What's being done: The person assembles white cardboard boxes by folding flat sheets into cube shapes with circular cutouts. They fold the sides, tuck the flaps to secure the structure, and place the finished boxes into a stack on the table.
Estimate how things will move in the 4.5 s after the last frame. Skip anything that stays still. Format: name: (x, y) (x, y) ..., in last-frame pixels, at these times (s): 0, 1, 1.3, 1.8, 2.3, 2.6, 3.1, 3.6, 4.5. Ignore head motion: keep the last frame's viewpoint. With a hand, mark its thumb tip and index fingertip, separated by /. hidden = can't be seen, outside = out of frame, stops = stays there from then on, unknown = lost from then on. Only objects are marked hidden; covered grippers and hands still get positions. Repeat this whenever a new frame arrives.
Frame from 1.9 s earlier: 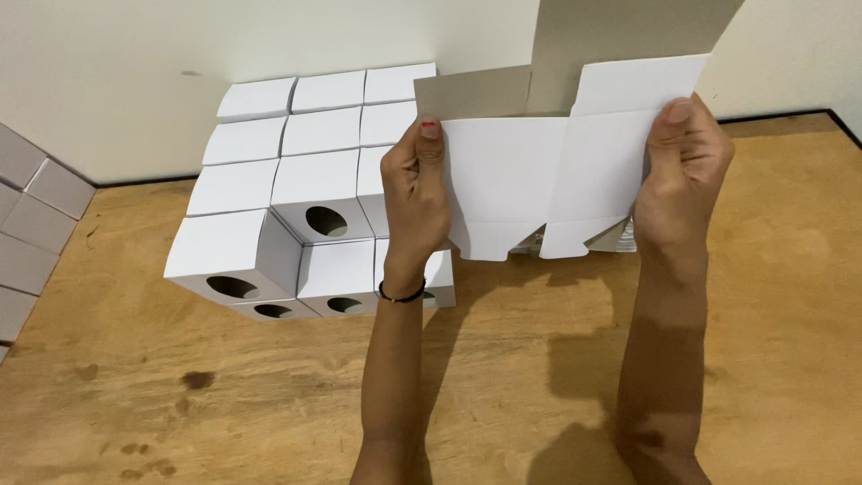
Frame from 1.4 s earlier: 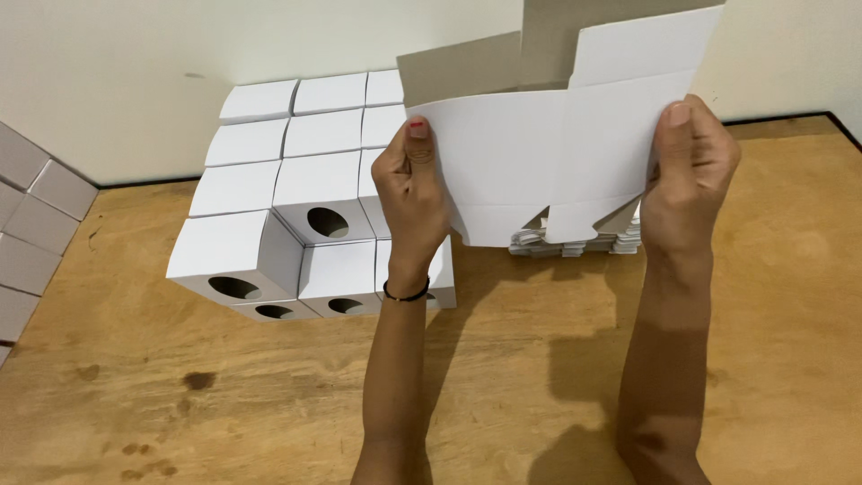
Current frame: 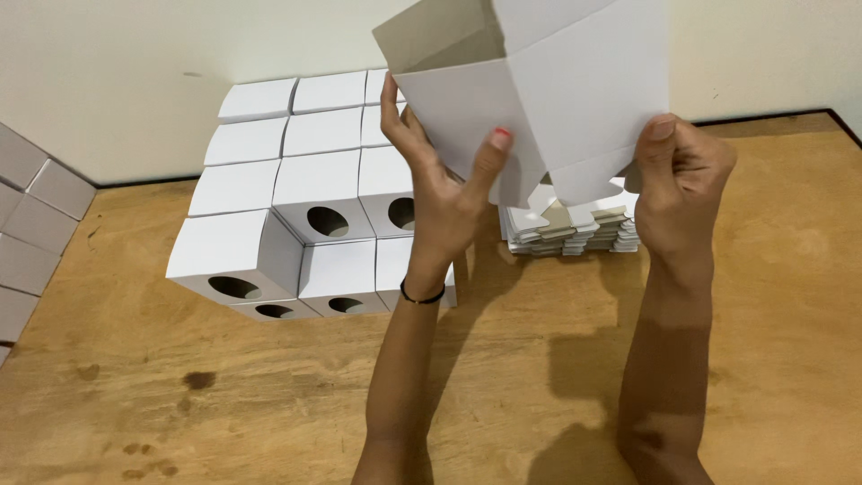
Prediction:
white cardboard box: (532, 94) (500, 135) (529, 129) (613, 89) (652, 103) (635, 117) (585, 86) (570, 84) (551, 89)
left hand: (499, 132)/(390, 75) (449, 113)/(460, 105) (478, 124)/(488, 80) (554, 190)/(513, 78) (540, 162)/(536, 110) (541, 168)/(475, 87) (520, 151)/(480, 107) (524, 154)/(473, 106) (488, 138)/(447, 96)
right hand: (660, 115)/(648, 182) (539, 269)/(551, 147) (550, 199)/(608, 89) (668, 106)/(718, 57) (655, 124)/(639, 152) (615, 146)/(609, 173) (587, 149)/(563, 186) (551, 158)/(533, 174) (616, 155)/(608, 179)

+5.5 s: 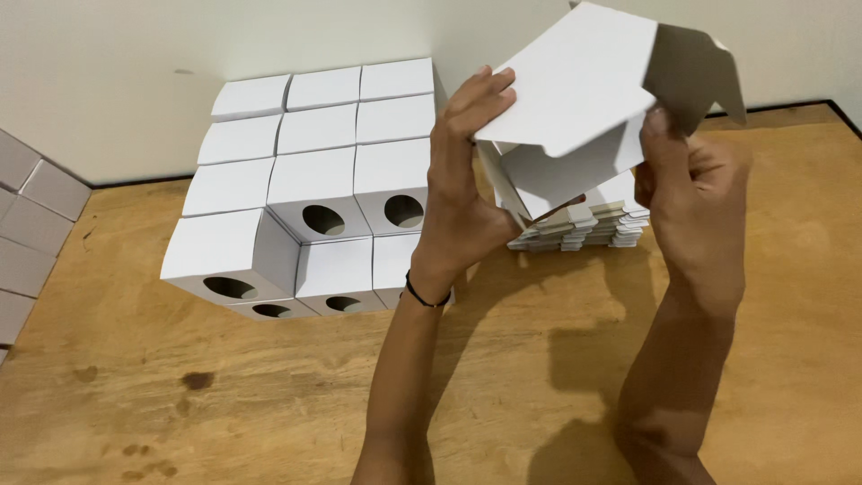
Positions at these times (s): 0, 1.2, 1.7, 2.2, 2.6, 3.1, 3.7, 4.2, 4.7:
white cardboard box: (586, 108) (587, 135) (585, 137) (602, 142) (581, 153) (595, 160) (594, 150) (583, 136) (564, 127)
left hand: (555, 186)/(507, 99) (581, 242)/(520, 95) (583, 221)/(524, 96) (564, 228)/(505, 101) (540, 223)/(508, 110) (581, 221)/(548, 124) (571, 207)/(540, 128) (560, 201)/(512, 127) (530, 182)/(482, 125)
right hand: (655, 117)/(677, 189) (609, 166)/(596, 197) (595, 174)/(575, 191) (705, 121)/(744, 71) (689, 114)/(676, 129) (659, 113)/(668, 89) (678, 125)/(680, 167) (666, 116)/(651, 137) (662, 128)/(638, 114)

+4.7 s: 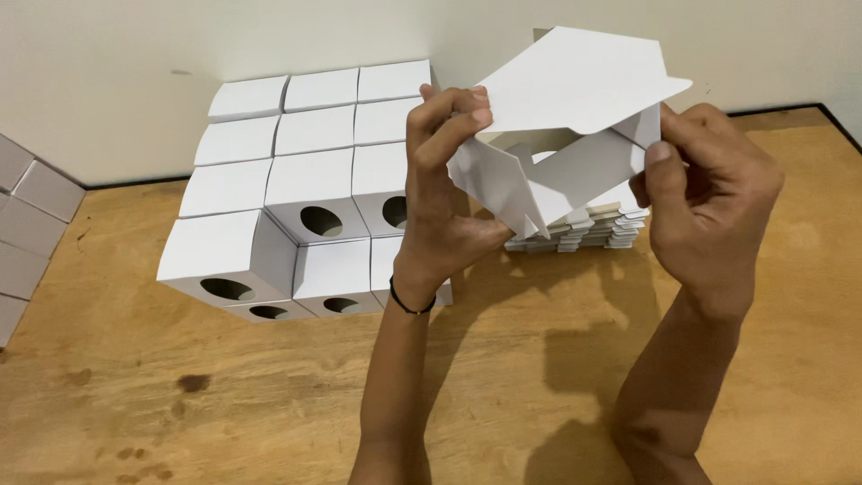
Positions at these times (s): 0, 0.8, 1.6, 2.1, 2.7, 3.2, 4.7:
white cardboard box: (563, 128) (562, 130) (574, 134) (590, 150) (602, 175) (619, 178) (603, 165)
left hand: (529, 182)/(483, 125) (534, 179)/(483, 124) (548, 188)/(499, 128) (561, 209)/(536, 132) (544, 220)/(538, 119) (592, 243)/(606, 184) (526, 151)/(542, 139)
right hand: (659, 130)/(635, 115) (661, 147)/(676, 101) (661, 150)/(672, 124) (675, 125)/(666, 139) (701, 115)/(664, 88) (701, 112)/(702, 148) (651, 158)/(660, 172)

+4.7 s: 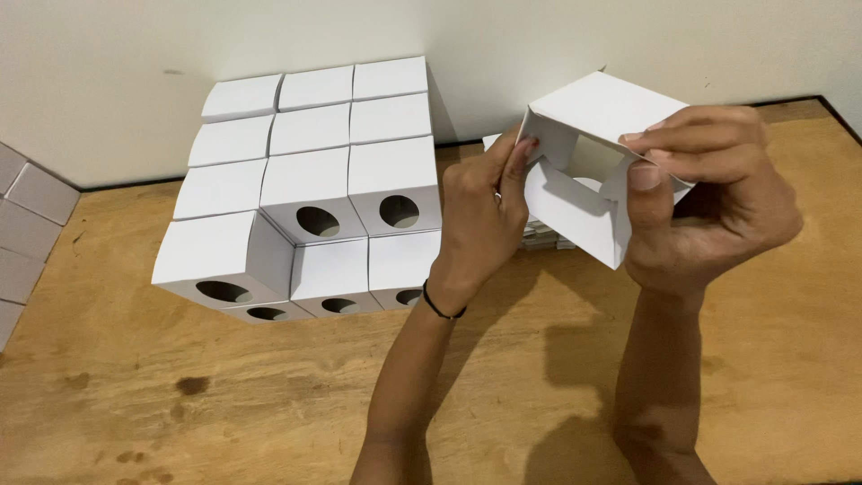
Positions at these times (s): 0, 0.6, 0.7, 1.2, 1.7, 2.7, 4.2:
white cardboard box: (599, 162) (609, 152) (605, 154) (595, 162) (585, 165) (579, 173) (578, 118)
left hand: (521, 149)/(538, 136) (522, 146)/(550, 151) (521, 146)/(552, 121) (519, 145)/(539, 114) (509, 141)/(510, 85) (554, 217)/(511, 94) (521, 146)/(491, 99)
right hand: (647, 154)/(657, 168) (682, 160)/(689, 165) (678, 161)/(686, 166) (645, 168)/(658, 172) (641, 161)/(652, 172) (608, 158)/(646, 114) (606, 137)/(657, 94)

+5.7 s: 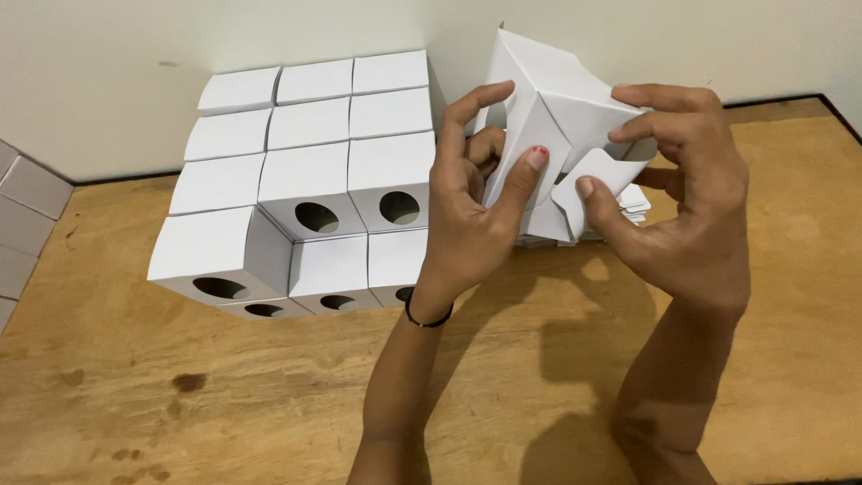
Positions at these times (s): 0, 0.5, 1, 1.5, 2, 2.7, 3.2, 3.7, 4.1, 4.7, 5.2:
white cardboard box: (563, 141) (551, 141) (556, 143) (563, 138) (559, 133) (545, 126) (552, 115) (524, 105) (508, 102) (476, 91) (455, 89)
left hand: (540, 151)/(509, 91) (513, 135)/(485, 110) (503, 135)/(487, 117) (511, 139)/(502, 121) (565, 175)/(505, 69) (574, 173)/(529, 117) (586, 176)/(531, 104) (553, 159)/(488, 97) (539, 154)/(467, 103) (496, 137)/(425, 106) (477, 133)/(403, 108)
right hand: (582, 177)/(617, 146) (546, 193)/(567, 154) (547, 207)/(617, 97) (566, 182)/(610, 101) (609, 158)/(618, 50) (623, 130)/(624, 65) (637, 133)/(640, 72) (597, 146)/(599, 74) (584, 156)/(587, 81) (559, 154)/(566, 73) (566, 153)/(564, 81)

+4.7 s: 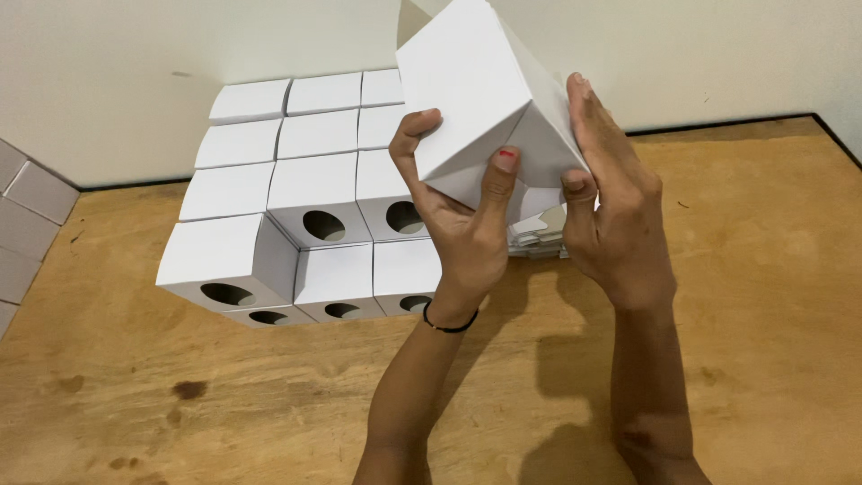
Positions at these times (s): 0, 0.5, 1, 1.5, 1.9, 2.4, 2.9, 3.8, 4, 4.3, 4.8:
white cardboard box: (488, 108) (467, 105) (461, 108) (474, 106) (586, 154) (614, 150) (555, 181) (561, 181) (556, 175) (556, 182) (550, 178)
left hand: (507, 151)/(438, 120) (489, 147)/(418, 122) (471, 155)/(399, 129) (498, 199)/(411, 140) (535, 279)/(533, 196) (502, 224)/(430, 112) (524, 247)/(448, 73) (560, 254)/(511, 93) (555, 237)/(482, 75) (546, 227)/(471, 76) (557, 253)/(473, 79)
right hand: (567, 168)/(573, 92) (573, 168)/(572, 99) (580, 177)/(562, 113) (606, 177)/(585, 107) (639, 223)/(591, 166) (655, 222)/(651, 117) (590, 249)/(620, 104) (584, 203)/(589, 190) (556, 208)/(565, 199) (562, 232)/(552, 216) (544, 234)/(554, 228)

